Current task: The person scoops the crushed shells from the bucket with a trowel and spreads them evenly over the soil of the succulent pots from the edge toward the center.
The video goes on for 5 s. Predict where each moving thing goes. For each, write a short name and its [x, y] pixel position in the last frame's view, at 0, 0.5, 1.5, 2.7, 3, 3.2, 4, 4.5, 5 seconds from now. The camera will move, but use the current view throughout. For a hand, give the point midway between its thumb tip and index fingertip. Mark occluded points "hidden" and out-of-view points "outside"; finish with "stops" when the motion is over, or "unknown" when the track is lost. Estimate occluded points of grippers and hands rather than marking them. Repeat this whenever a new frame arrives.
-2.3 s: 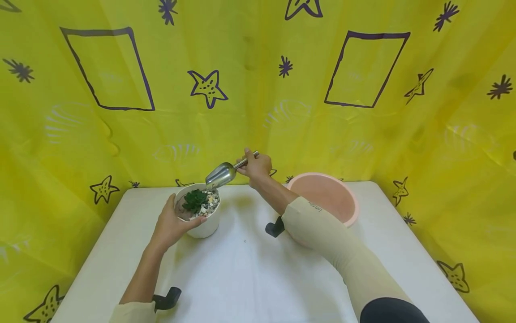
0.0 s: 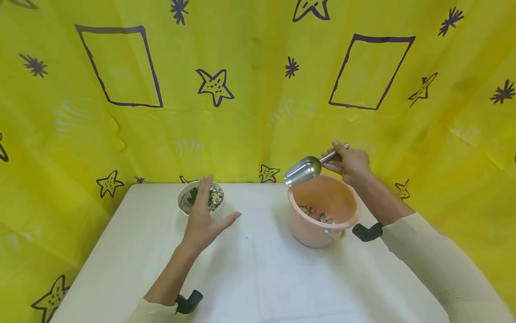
metal scoop trowel: [307, 169] [321, 176] [315, 196] [316, 199] [315, 200] [315, 200] [313, 204] [313, 205] [310, 210]
left hand: [228, 194] [252, 197] [292, 200] [307, 203] stops
right hand: [336, 145] [347, 152] [319, 178] [325, 180] [325, 180] [326, 180] [329, 185] [328, 188] [323, 192]

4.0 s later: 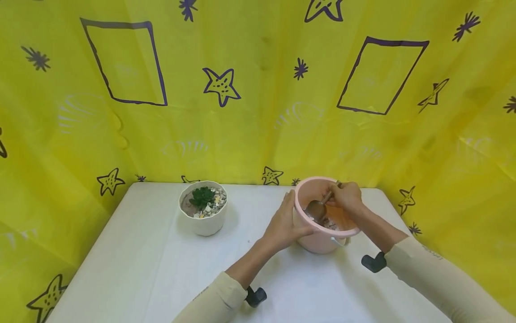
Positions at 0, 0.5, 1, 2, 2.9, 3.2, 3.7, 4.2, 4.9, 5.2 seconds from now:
metal scoop trowel: [318, 208] [317, 209] [315, 214] [316, 215] [319, 210] [319, 210] [321, 210] [322, 207] [322, 201] [324, 197]
right hand: [334, 189] [333, 193] [328, 197] [328, 196] [334, 190] [334, 190] [337, 189] [343, 188] [349, 185] [354, 183]

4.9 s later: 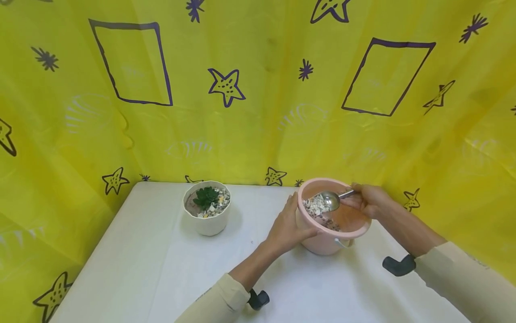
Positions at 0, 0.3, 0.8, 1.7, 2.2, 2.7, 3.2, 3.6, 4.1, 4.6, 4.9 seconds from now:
metal scoop trowel: [326, 202] [327, 198] [335, 194] [339, 191] [327, 184] [311, 175] [284, 172] [269, 173] [249, 177] [245, 181] [244, 181]
left hand: [314, 209] [315, 209] [316, 210] [314, 210] [293, 202] [266, 199] [238, 196] [214, 199] [205, 206] stops
right hand: [353, 187] [358, 184] [366, 180] [370, 181] [358, 174] [339, 165] [314, 160] [299, 159] [279, 163] [274, 166] [273, 165]

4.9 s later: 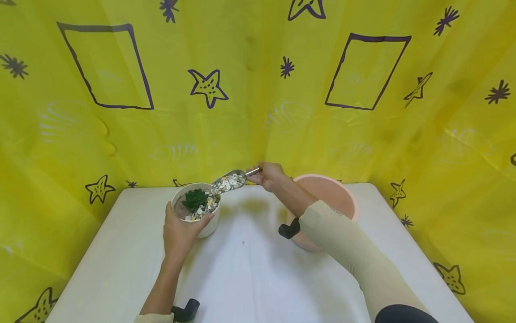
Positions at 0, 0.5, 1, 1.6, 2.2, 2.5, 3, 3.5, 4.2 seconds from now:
white pot with succulent: [198, 209] [200, 210] [204, 211] [204, 211] stops
left hand: [194, 208] [196, 207] [198, 209] [200, 211] stops

